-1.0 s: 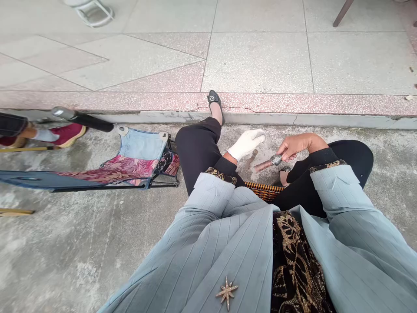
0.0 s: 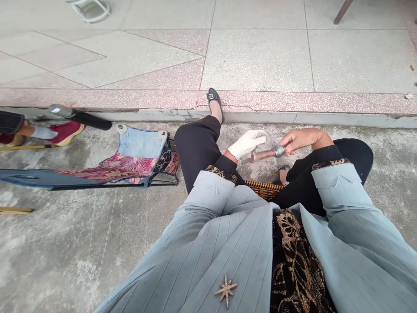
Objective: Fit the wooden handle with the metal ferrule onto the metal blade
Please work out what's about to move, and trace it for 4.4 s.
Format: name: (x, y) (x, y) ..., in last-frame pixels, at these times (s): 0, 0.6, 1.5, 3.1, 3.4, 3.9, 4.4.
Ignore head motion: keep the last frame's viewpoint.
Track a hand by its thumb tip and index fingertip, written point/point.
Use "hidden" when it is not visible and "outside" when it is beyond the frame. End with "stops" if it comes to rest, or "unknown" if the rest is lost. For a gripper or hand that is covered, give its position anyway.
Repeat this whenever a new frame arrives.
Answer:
wooden handle with metal band: (278, 151) (288, 125) (289, 112) (283, 119) (283, 106) (281, 114) (274, 154)
curved rusty brown blade: (248, 161) (263, 152) (260, 159) (261, 137) (257, 144) (255, 152) (253, 160)
left hand: (268, 139)/(266, 142) (269, 138)/(269, 142) (268, 143)/(267, 147) (259, 137)/(259, 124) (264, 127)/(265, 129) (267, 137)/(269, 141) (267, 141)/(269, 143)
right hand: (286, 152)/(286, 154) (292, 132)/(289, 135) (289, 117)/(290, 121) (286, 127)/(284, 129) (287, 112)/(286, 117) (279, 120)/(282, 122) (280, 155)/(282, 157)

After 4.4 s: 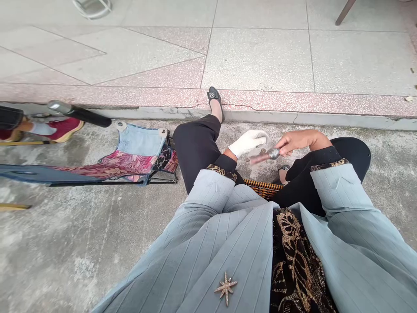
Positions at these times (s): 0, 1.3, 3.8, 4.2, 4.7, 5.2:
wooden handle with metal band: (274, 154) (291, 108) (281, 109) (288, 78) (282, 87) (285, 105)
curved rusty brown blade: (253, 159) (252, 150) hidden (257, 164) (253, 158) (255, 155)
left hand: (267, 141)/(269, 143) (266, 132)/(265, 139) unknown
right hand: (280, 155)/(281, 157) (296, 108)/(291, 116) (283, 117)/(288, 121) (284, 82)/(292, 91) (280, 96)/(282, 105) (283, 112)/(287, 112)

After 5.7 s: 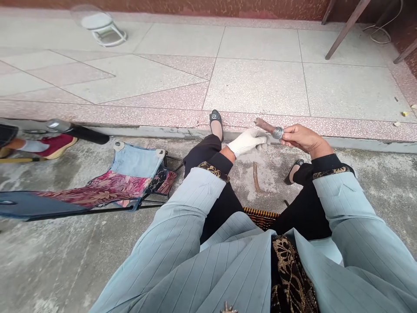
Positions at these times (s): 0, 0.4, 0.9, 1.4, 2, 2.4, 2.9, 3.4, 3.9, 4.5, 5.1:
wooden handle with metal band: (278, 133) (272, 124) (275, 122) (278, 121) (277, 118) (278, 117) (280, 117) (274, 161) (290, 114) (285, 131) (273, 164)
curved rusty brown blade: (256, 179) (257, 179) (257, 181) (261, 180) (257, 178) (262, 170) (259, 173) (258, 178) (256, 163) (249, 161) (247, 159)
left hand: (268, 140)/(269, 144) (268, 138)/(270, 142) (268, 134)/(268, 136) (273, 132)/(277, 139) (268, 132)/(268, 132) (269, 132)/(270, 133) (263, 135)/(264, 135) (264, 145)/(265, 145) (270, 147)/(268, 152) (263, 139)/(263, 143) (264, 141)/(264, 144)
right hand: (281, 139)/(282, 145) (274, 126)/(273, 133) (273, 122)/(275, 130) (284, 123)/(280, 133) (280, 119)/(277, 129) (281, 116)/(277, 127) (281, 115)/(282, 126) (277, 161)/(284, 157) (286, 116)/(288, 123) (285, 135)/(283, 140) (276, 154)/(280, 153)

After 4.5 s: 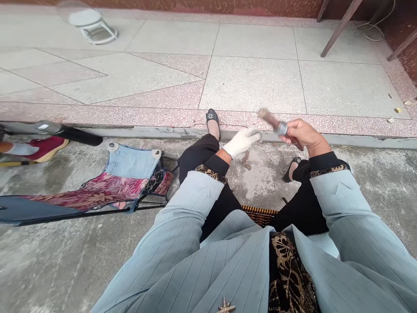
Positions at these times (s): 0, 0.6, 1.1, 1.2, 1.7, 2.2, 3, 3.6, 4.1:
wooden handle with metal band: (281, 129) (271, 162) (283, 123) (280, 129) (290, 112) (273, 161) (280, 134) (290, 114) hidden
curved rusty brown blade: (246, 160) (245, 158) (247, 160) (247, 159) (247, 155) (250, 161) (249, 147) (248, 165) (247, 171)
left hand: (260, 137)/(260, 142) (262, 140)/(261, 143) (264, 144)/(263, 147) (262, 142)/(262, 146) (263, 139)/(262, 143) (265, 146)/(263, 148) (262, 140)/(258, 144) (265, 144)/(263, 148) (265, 145)/(263, 147)
right hand: (281, 133)/(280, 138) (273, 152)/(277, 150) (279, 126)/(287, 132) (276, 133)/(285, 137) (291, 110)/(291, 122) (278, 163)/(280, 160) (278, 140)/(285, 142) (287, 116)/(288, 127) unknown

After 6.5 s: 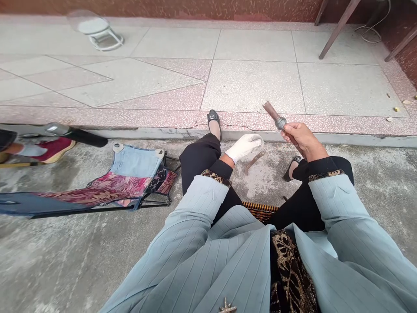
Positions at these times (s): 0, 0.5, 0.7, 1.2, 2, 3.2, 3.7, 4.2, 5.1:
wooden handle with metal band: (281, 123) (274, 169) (280, 133) (278, 156) (279, 135) (273, 168) (284, 125) (276, 158) (277, 139)
curved rusty brown blade: (254, 162) (253, 164) (255, 164) (253, 167) (251, 171) (251, 170) (254, 169) (252, 173) (248, 174)
left hand: (263, 143)/(263, 147) (262, 152)/(263, 153) (262, 146)/(262, 148) (266, 158)/(265, 161) (270, 151)/(265, 155) (266, 153)/(264, 155) (270, 160)/(267, 162) (261, 142)/(262, 146) (266, 151)/(264, 150)
right hand: (281, 127)/(282, 135) (278, 169)/(284, 168) (281, 140)/(283, 145) (279, 160)/(285, 160) (279, 139)/(285, 144) (278, 169)/(287, 167) (280, 125)/(285, 134) (280, 157)/(284, 160) (280, 143)/(282, 150)

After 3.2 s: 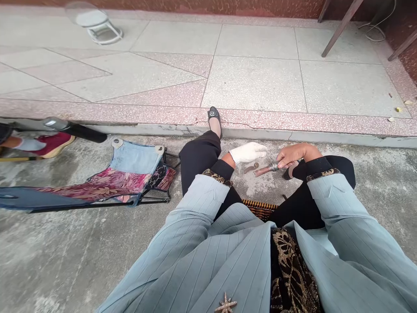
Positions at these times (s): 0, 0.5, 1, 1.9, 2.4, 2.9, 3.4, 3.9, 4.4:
wooden handle with metal band: (274, 167) (286, 123) (277, 156) (279, 137) (279, 131) (274, 153) (277, 139) (277, 136) (276, 141)
left hand: (267, 151)/(265, 154) (270, 158)/(268, 161) (262, 141)/(263, 144) (267, 149)/(265, 148) (258, 145)/(259, 141) (266, 147)/(265, 151) (268, 154)/(265, 157) (268, 146)/(264, 151) (270, 156)/(266, 159)
right hand: (278, 167)/(287, 166) (281, 124)/(287, 133) (281, 156)/(285, 159) (281, 141)/(283, 148) (277, 135)/(284, 141) (277, 153)/(282, 157) (276, 142)/(286, 147) (281, 138)/(281, 146) (276, 146)/(285, 150)

